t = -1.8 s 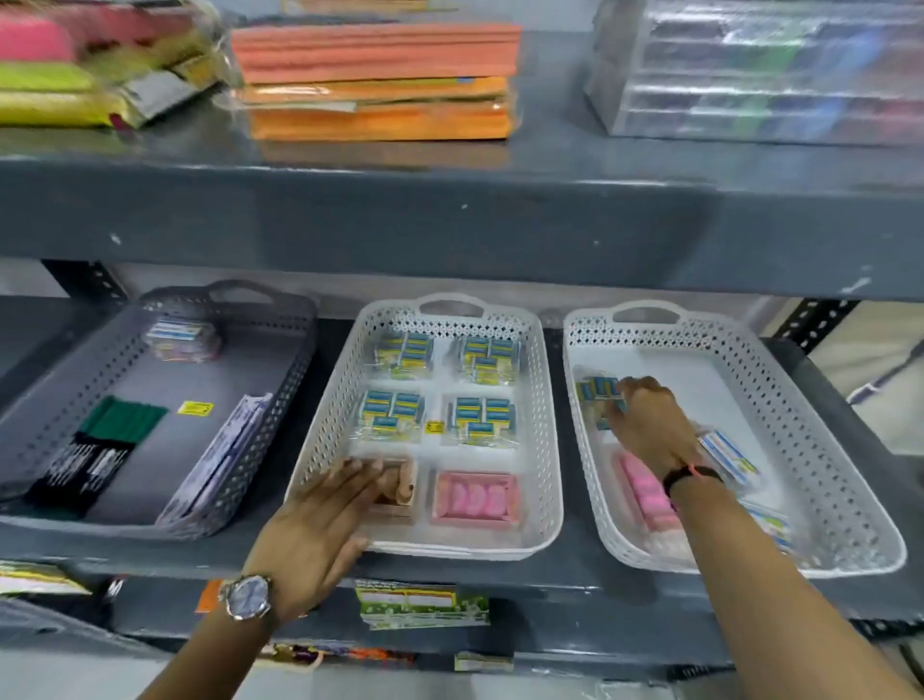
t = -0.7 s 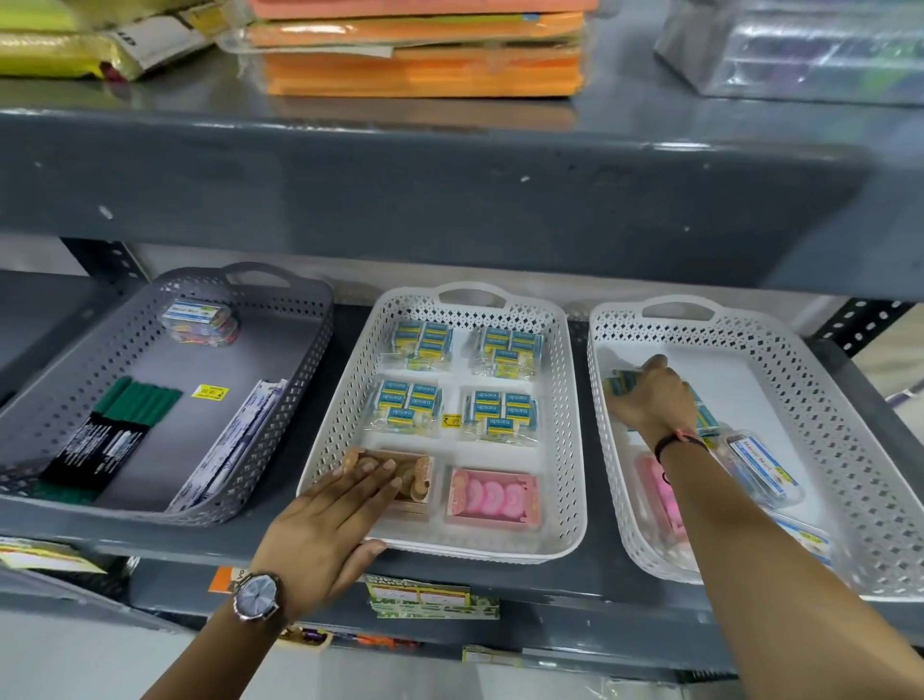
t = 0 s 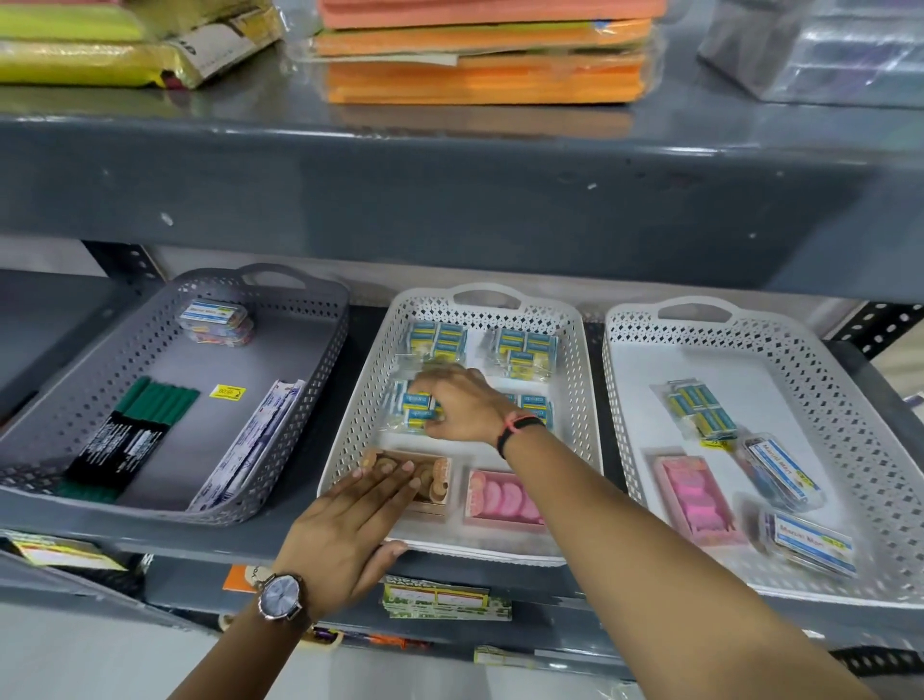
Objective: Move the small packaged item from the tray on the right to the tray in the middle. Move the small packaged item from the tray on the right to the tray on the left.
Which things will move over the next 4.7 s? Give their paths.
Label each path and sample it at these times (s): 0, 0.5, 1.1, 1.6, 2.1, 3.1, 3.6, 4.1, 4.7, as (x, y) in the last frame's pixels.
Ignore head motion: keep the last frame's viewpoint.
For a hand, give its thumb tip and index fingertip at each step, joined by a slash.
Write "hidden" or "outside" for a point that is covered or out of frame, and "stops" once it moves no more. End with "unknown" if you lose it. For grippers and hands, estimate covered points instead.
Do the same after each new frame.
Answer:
clear pack of blue-yellow erasers: (699, 410) (699, 410) (655, 350) (518, 412) stops
pink box of erasers: (696, 499) (696, 499) (696, 499) (696, 499) (699, 519) (502, 489) (516, 489) stops
small clear box with blue label: (781, 472) (781, 472) (781, 472) (781, 472) (781, 472) (781, 472) (760, 456) (563, 334) (259, 328)
left hand: (407, 519)/(408, 483) (408, 516)/(400, 486) (407, 518)/(401, 485) (406, 519)/(400, 485) (406, 519)/(402, 483) (407, 518)/(401, 484) (409, 518)/(399, 490) (289, 480)/(280, 454) (165, 496)/(190, 489)
right hand: (427, 421)/(409, 386) (622, 365)/(639, 359) (643, 375)/(658, 351) (539, 426)/(523, 398) (662, 473)/(702, 444) (506, 520)/(484, 454) (741, 474)/(767, 442) (539, 360)/(545, 317) (268, 333)/(280, 317)

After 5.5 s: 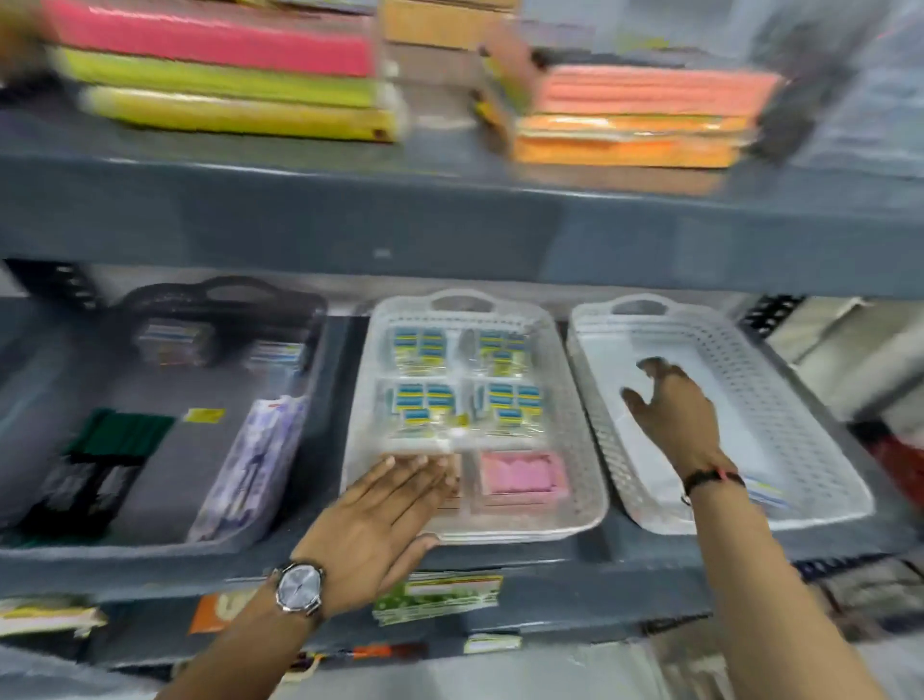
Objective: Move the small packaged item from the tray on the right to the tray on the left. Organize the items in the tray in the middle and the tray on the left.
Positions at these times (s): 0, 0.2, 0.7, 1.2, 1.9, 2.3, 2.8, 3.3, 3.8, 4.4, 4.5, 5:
small clear box with blue label: (765, 494) (727, 485) (674, 395) (273, 330) (259, 347) (263, 346) (265, 344) stops
left hand: (443, 513)/(430, 488) (473, 516)/(448, 499) (454, 514)/(433, 494) (263, 519)/(272, 507) (238, 524)/(269, 466) (249, 346)/(250, 344) (232, 324)/(258, 345) (203, 321)/(239, 343) (265, 346)/(277, 351) (410, 429)/(421, 375) (406, 424)/(417, 376) (415, 410)/(421, 368)
right hand: (630, 405)/(652, 376) (706, 502)/(722, 452) (655, 403)/(656, 406) (282, 348)/(292, 321) (291, 371)/(289, 332) (296, 355)/(295, 334) (304, 345)/(304, 336) (285, 351)/(282, 355) (366, 323)/(362, 322) (450, 425)/(428, 379) (449, 425)/(427, 379) (504, 417)/(490, 361)

